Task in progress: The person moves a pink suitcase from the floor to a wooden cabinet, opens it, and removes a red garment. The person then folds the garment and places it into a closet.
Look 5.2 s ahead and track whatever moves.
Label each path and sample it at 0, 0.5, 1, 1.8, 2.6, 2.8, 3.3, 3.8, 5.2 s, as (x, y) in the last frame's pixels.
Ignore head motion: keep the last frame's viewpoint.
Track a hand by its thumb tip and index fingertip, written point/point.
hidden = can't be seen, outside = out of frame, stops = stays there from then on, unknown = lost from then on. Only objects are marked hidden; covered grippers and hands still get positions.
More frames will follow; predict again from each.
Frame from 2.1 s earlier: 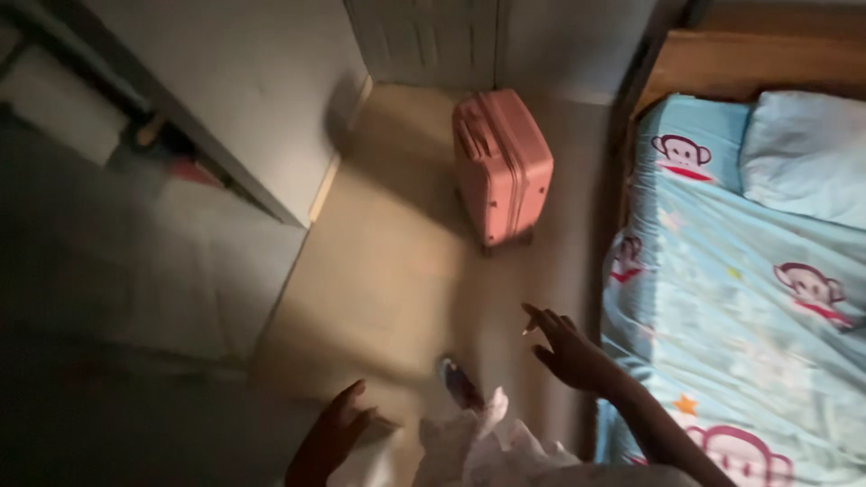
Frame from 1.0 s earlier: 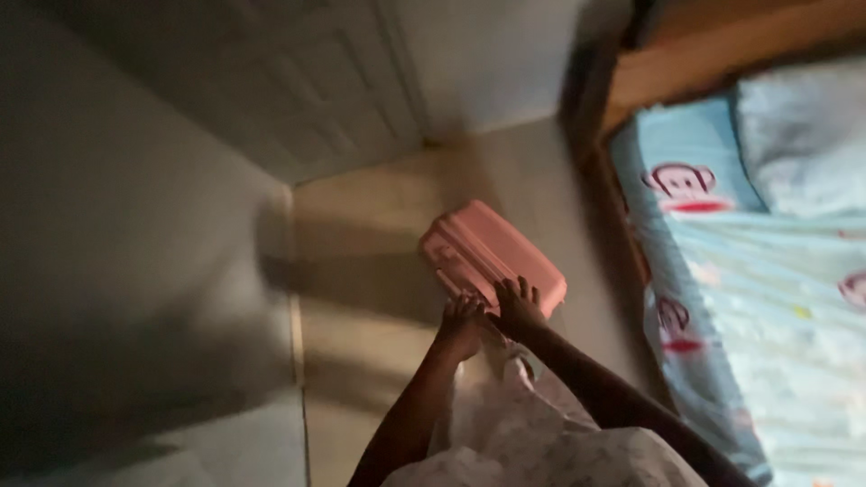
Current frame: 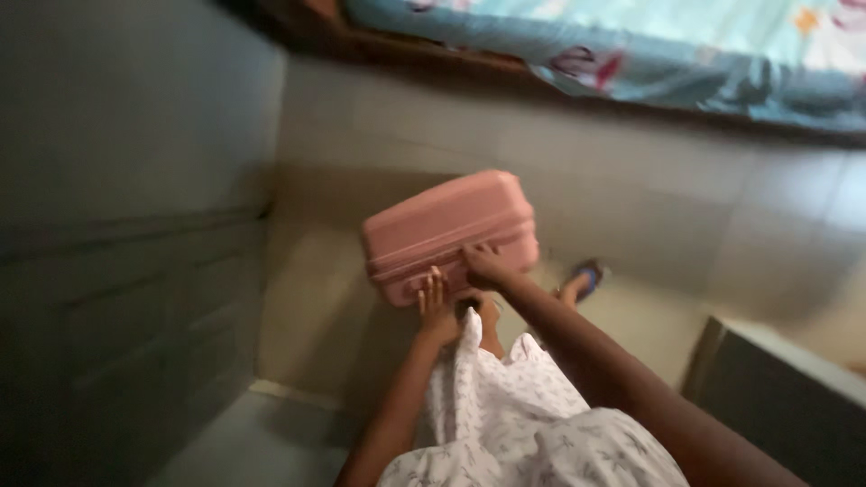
pink hard-shell suitcase: (451, 237) (476, 252) (545, 229) (733, 254) (865, 280) outside outside outside outside
left hand: (472, 311)/(445, 271) (520, 303)/(510, 263) (579, 299)/(595, 244) (745, 286)/(787, 269) outside outside outside outside outside
right hand: (471, 272)/(462, 248) (503, 289)/(505, 274) (609, 258)/(609, 251) (824, 300)/outside outside outside outside outside outside

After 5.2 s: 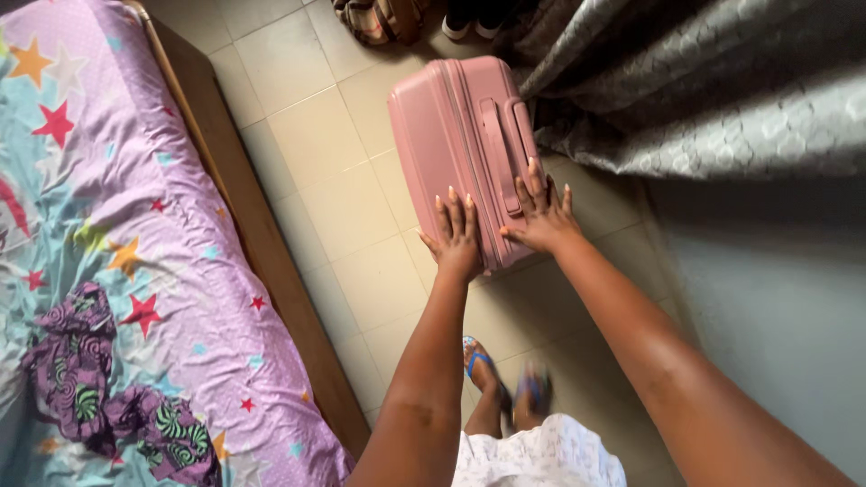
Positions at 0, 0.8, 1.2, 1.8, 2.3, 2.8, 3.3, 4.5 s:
pink hard-shell suitcase: (467, 165) (416, 31) (406, 12) outside outside (407, 10) (408, 6) outside
left hand: (491, 276)/(468, 203) (455, 138)/(421, 61) (449, 114)/(412, 45) (428, 103)/(407, 30) (429, 73)/(410, 42) (460, 38)/(435, 38) (449, 7)/(424, 2) outside
right hand: (502, 236)/(519, 177) (462, 99)/(468, 31) (452, 75)/(460, 13) (445, 61)/(455, 4) (449, 8)/outside outside (436, 17)/(436, 16) outside

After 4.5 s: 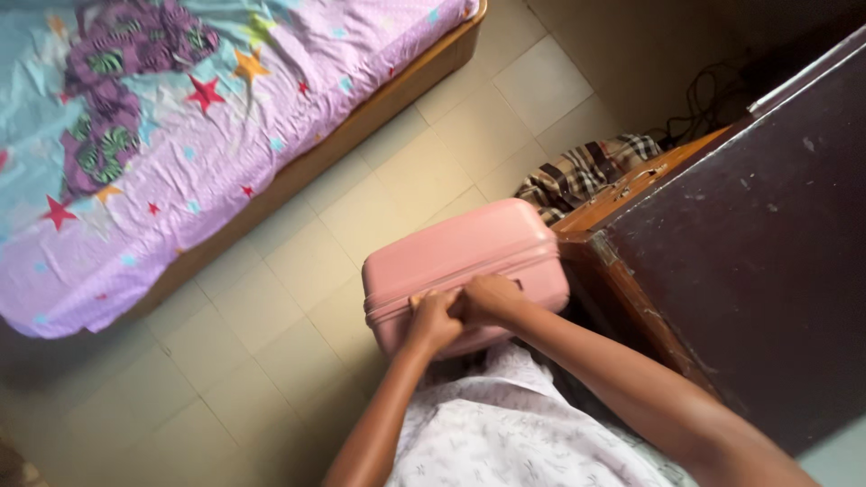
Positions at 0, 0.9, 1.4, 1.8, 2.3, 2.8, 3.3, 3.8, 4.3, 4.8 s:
pink hard-shell suitcase: (465, 277) hidden hidden outside outside outside outside outside outside outside

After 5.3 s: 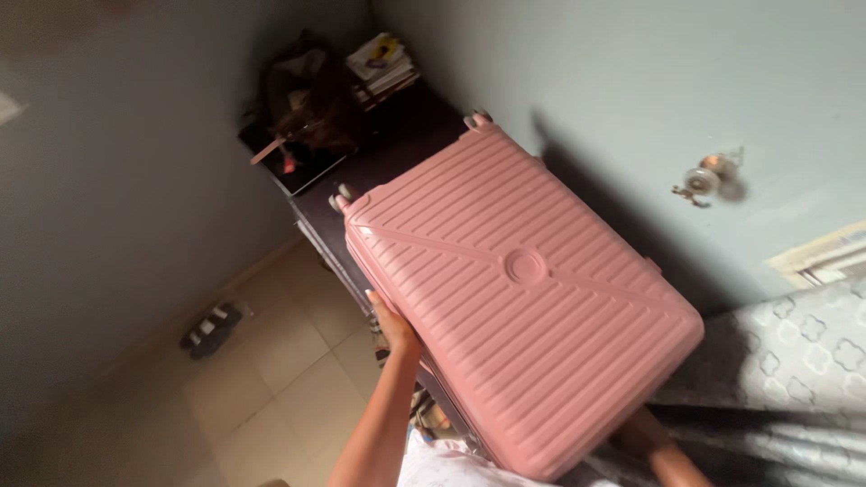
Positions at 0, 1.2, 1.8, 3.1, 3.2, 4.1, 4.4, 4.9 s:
pink hard-shell suitcase: (521, 284) (515, 260) (507, 262) (389, 234) (389, 235) (383, 197) (369, 157) (363, 145)
left hand: (373, 295)/(389, 285) (509, 352)/(488, 297) (477, 321)/(406, 299) (307, 221)/(303, 186) (303, 236)/(302, 199) (303, 185)/(311, 141) (295, 131)/(305, 91) (292, 122)/(303, 89)
right hand: (603, 409)/(594, 393) (691, 341)/(697, 337) (670, 275)/(669, 277) (390, 373)/(461, 344) (402, 349)/(467, 326) (411, 244)/(470, 243) (397, 193)/(447, 201) (339, 156)/(363, 135)

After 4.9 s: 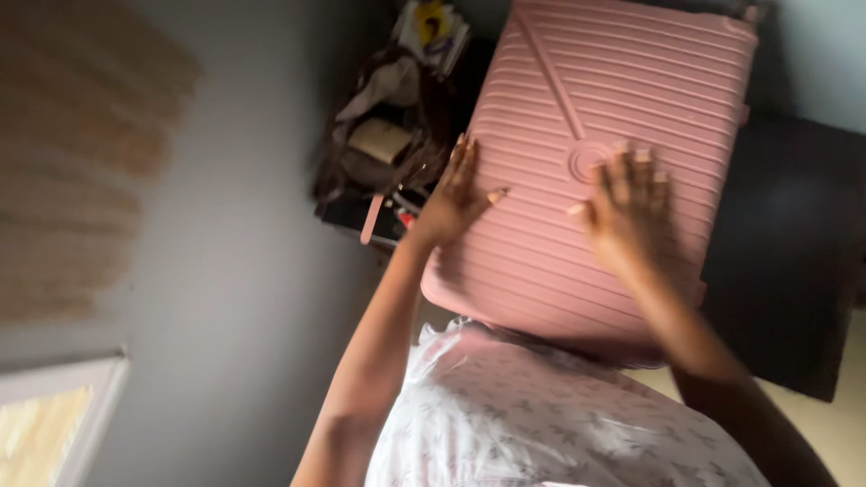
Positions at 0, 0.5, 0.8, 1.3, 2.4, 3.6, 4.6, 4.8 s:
left hand: (500, 193)/(469, 142) (423, 244)/(431, 236) (431, 229)/(438, 230) (423, 250)/(416, 252) (618, 383)/(612, 365) (586, 386)/(607, 366) (445, 232)/(450, 219) (438, 238)/(447, 223)
right hand: (580, 203)/(600, 162) (526, 234)/(526, 194) (489, 256)/(493, 206) (487, 252)/(493, 206) (668, 379)/(699, 376) (683, 315)/(682, 307) (459, 191)/(458, 170) (453, 190)/(458, 162)

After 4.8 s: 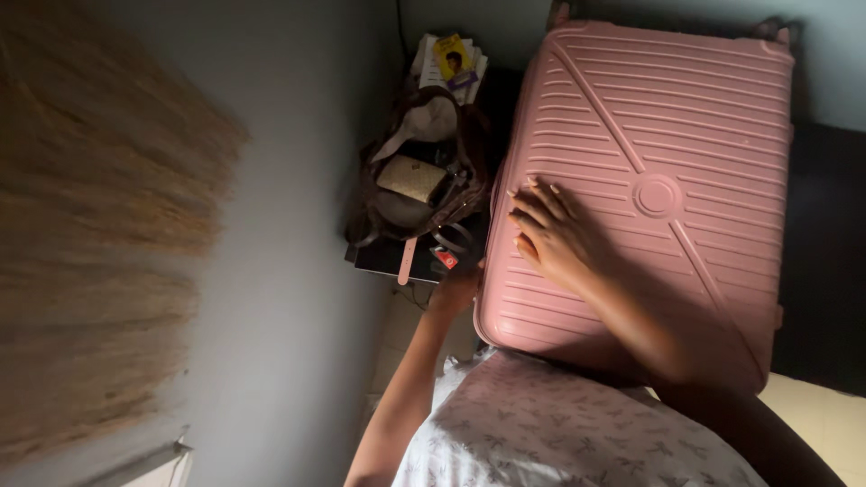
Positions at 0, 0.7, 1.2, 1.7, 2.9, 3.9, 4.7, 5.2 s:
left hand: (476, 276)/(484, 259) (502, 174)/(503, 189) (519, 76)/(516, 89) (517, 64)/(509, 72) (521, 85)/(514, 82) (597, 4)/(584, 4) (634, 14)/(609, 34) (638, 15)/(616, 36)
right hand: (517, 240)/(518, 211) (534, 217)/(524, 188) (594, 82)/(620, 35) (589, 52)/(610, 21) (587, 47)/(607, 6) (566, 54)/(561, 62) (567, 60)/(566, 69) (705, 63)/(714, 66)

